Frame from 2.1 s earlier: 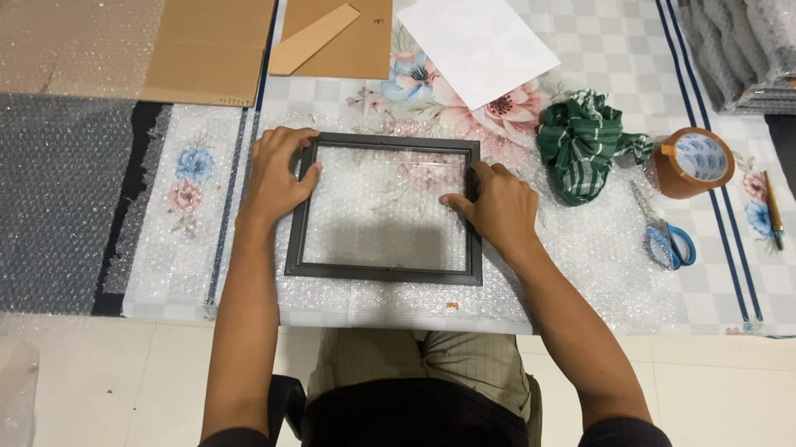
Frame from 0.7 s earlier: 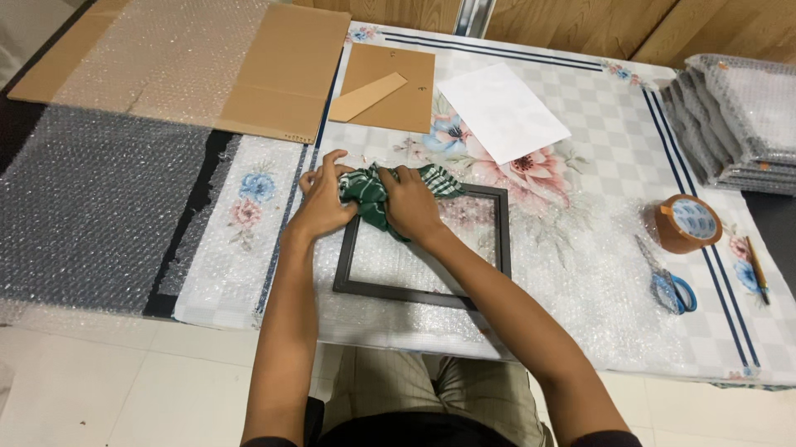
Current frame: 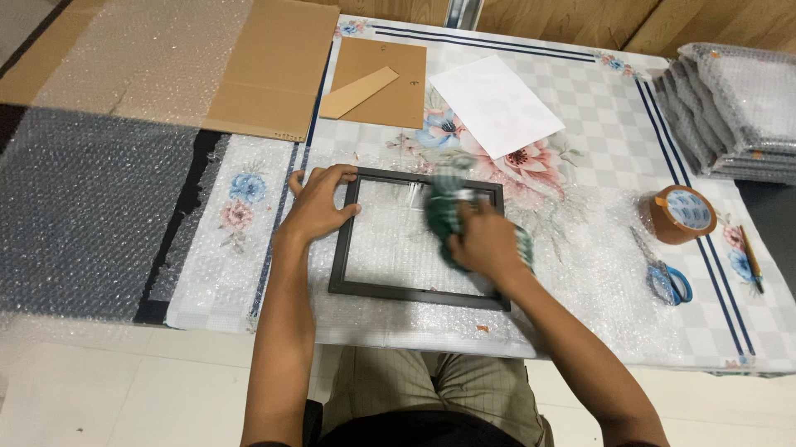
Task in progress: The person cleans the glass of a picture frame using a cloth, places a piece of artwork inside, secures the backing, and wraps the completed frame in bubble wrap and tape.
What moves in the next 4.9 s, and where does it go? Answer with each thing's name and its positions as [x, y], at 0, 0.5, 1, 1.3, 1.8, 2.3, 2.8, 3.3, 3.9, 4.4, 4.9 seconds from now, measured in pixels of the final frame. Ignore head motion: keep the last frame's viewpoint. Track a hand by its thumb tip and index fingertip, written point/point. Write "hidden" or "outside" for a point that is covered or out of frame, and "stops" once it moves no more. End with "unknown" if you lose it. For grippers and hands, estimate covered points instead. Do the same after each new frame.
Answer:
green plaid cloth: [458, 217] [441, 196] [586, 176] [612, 187] [612, 187] [612, 187] [612, 187] [612, 187] [612, 187] [556, 172] [407, 226]
white paper sheet: [495, 106] [495, 106] [495, 106] [495, 106] [503, 106] [470, 121] [422, 215] [425, 234] stops
left hand: [356, 213]/[356, 170] [353, 210]/[355, 170] [355, 202]/[363, 173] [366, 197]/[369, 175] [375, 191]/[371, 175] [378, 176]/[370, 159] [381, 191]/[380, 180] [386, 205]/[385, 196] [400, 221]/[400, 198] [349, 203]/[361, 192] [356, 207]/[359, 189]
right hand: [453, 237]/[464, 206] [445, 216]/[440, 182] [565, 187]/[591, 162] [528, 174]/[553, 151] [489, 159]/[493, 159] [487, 168]/[489, 168] [466, 244]/[464, 249] [460, 252]/[464, 228] [462, 244]/[465, 220] [549, 198]/[565, 159] [413, 245]/[393, 212]

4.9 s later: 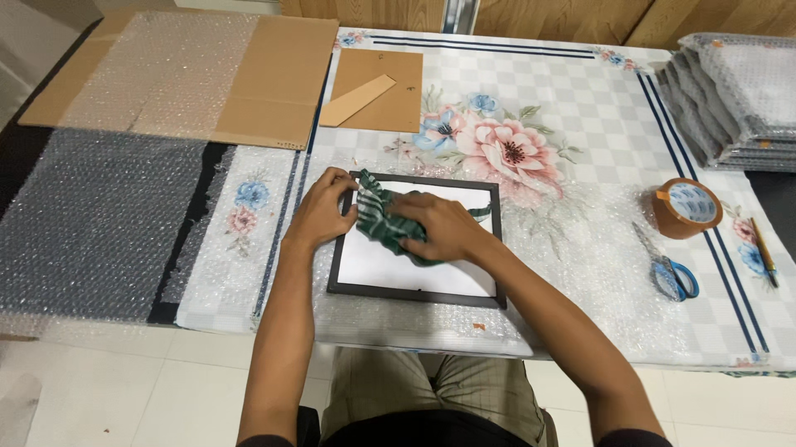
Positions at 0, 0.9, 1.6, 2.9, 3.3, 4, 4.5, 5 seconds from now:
green plaid cloth: [392, 223] [442, 221] [387, 234] [541, 183] [555, 195] [555, 195] [540, 186] [385, 229]
left hand: [354, 210]/[357, 192] [354, 202]/[360, 189] [348, 202]/[357, 192] [377, 194]/[379, 179] [400, 192]/[402, 187] [387, 196]/[387, 193] [358, 182]/[360, 178] [356, 194]/[357, 185]
right hand: [408, 244]/[388, 213] [431, 241]/[435, 215] [392, 263]/[380, 233] [525, 193]/[548, 170] [431, 204]/[430, 197] [439, 204]/[438, 197] [531, 205]/[535, 152] [389, 246]/[376, 219]

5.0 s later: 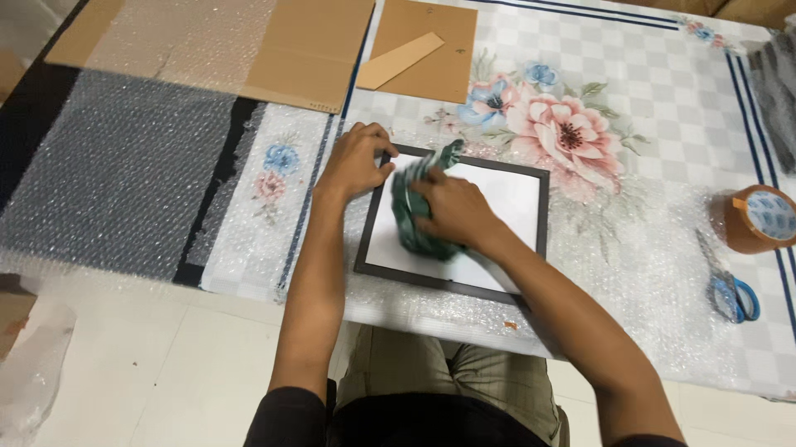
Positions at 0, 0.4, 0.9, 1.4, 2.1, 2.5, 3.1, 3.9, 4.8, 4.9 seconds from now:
green plaid cloth: [420, 209] [400, 218] [501, 218] [492, 222] [586, 185] [620, 186] [620, 186] [428, 159] [530, 242] [530, 239]
left hand: [391, 166]/[394, 157] [393, 169]/[394, 161] [388, 169]/[394, 160] [393, 174]/[398, 158] [414, 176]/[414, 170] [451, 198]/[459, 185] [413, 165]/[413, 161] [385, 158]/[394, 127] [439, 163]/[439, 158] [445, 168]/[438, 151]
right hand: [422, 228]/[411, 197] [404, 247]/[396, 197] [486, 224]/[504, 209] [477, 219]/[491, 181] [576, 181]/[612, 164] [501, 198]/[507, 179] [504, 199]/[510, 191] [428, 160]/[426, 143] [524, 245]/[534, 216] [528, 234]/[537, 207]

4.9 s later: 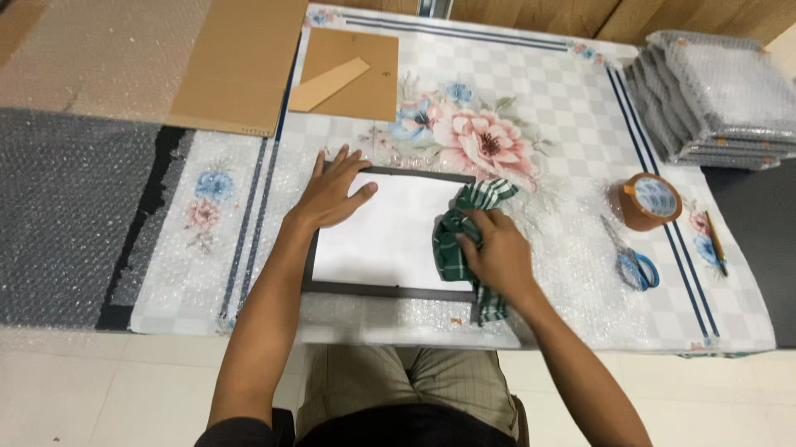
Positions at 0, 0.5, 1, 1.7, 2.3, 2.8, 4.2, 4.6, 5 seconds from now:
green plaid cloth: [464, 238] [525, 164] [525, 164] [525, 164] [525, 164] [525, 164] [500, 162] [426, 190] [351, 202]
brown backing board with stand: [348, 75] [348, 75] [357, 77] [411, 132] [408, 233] [402, 231] stops
left hand: [379, 179]/[372, 165] [375, 154]/[365, 147] [359, 129]/[344, 114] [297, 85]/[308, 80] [332, 167]/[340, 161] [337, 180]/[341, 168] [339, 207]/[342, 174] [336, 207]/[336, 174] [325, 202]/[327, 165]
right hand: [463, 234]/[467, 208] [419, 128]/[423, 117] [395, 121]/[403, 120] [504, 128]/[494, 128] [469, 168]/[463, 180] [467, 169]/[460, 169] [501, 172]/[513, 128] [430, 198]/[431, 158] [353, 210]/[344, 167]

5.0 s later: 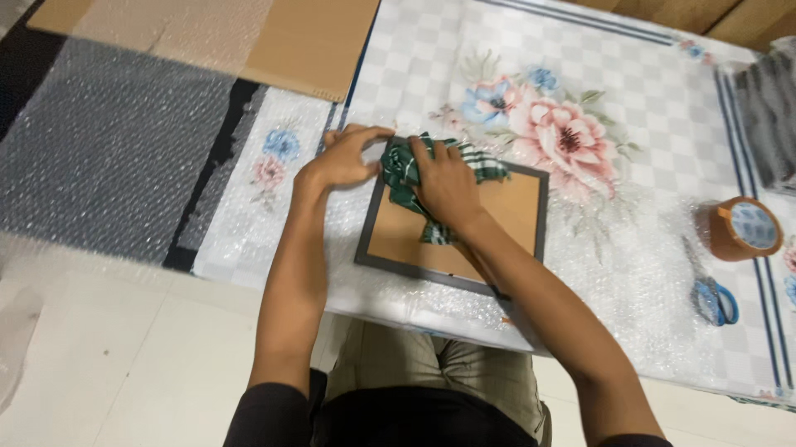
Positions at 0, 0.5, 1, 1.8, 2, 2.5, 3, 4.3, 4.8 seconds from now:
green plaid cloth: [417, 180] [412, 254] [514, 213] [442, 204] [473, 213] [570, 180] stops
left hand: [386, 175]/[393, 137] [397, 174]/[400, 145] [439, 224]/[444, 145] [426, 224]/[439, 138] [427, 223]/[446, 145] [458, 196]/[456, 153] [460, 196]/[458, 152] [401, 147]/[412, 135] [384, 172]/[389, 164]
right hand: [415, 188]/[413, 141] [403, 261]/[403, 222] [510, 221]/[531, 195] [439, 224]/[440, 188] [474, 229]/[476, 189] [486, 164]/[488, 151] [471, 174]/[461, 158] [450, 177]/[437, 167] [384, 188]/[389, 196]

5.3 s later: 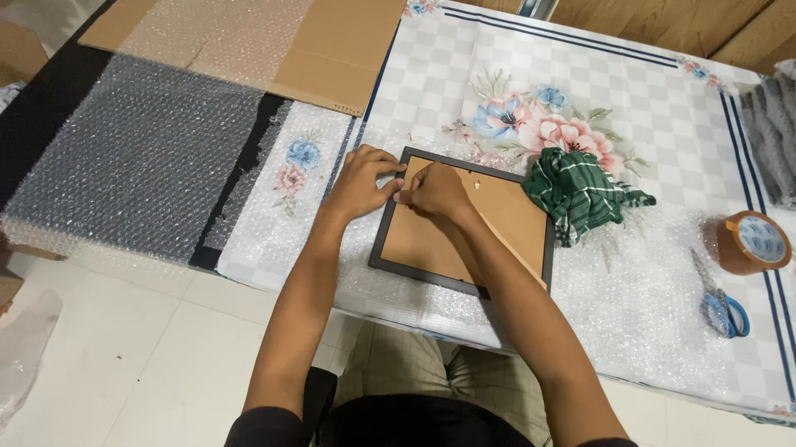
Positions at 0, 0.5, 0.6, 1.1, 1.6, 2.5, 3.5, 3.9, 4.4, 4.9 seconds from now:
green plaid cloth: [576, 192] [576, 192] [576, 192] [576, 192] [576, 192] [576, 192] [574, 179] [492, 251] [421, 228] [479, 220]
left hand: [399, 183]/[403, 174] [408, 186]/[410, 170] [414, 179]/[426, 165] [493, 225]/[501, 203] [491, 220]/[501, 194] [536, 239]/[544, 226] [529, 229]/[546, 206] [473, 201]/[479, 187] [420, 146]/[435, 141] [433, 152]/[434, 145]
right hand: [400, 198]/[408, 202] [438, 221]/[442, 221] [463, 255]/[461, 257] [465, 280]/[466, 276] [458, 263]/[466, 249] [553, 246]/[554, 238] [549, 203]/[582, 192] [520, 257]/[529, 214] [441, 243]/[428, 209] [479, 240]/[497, 210]

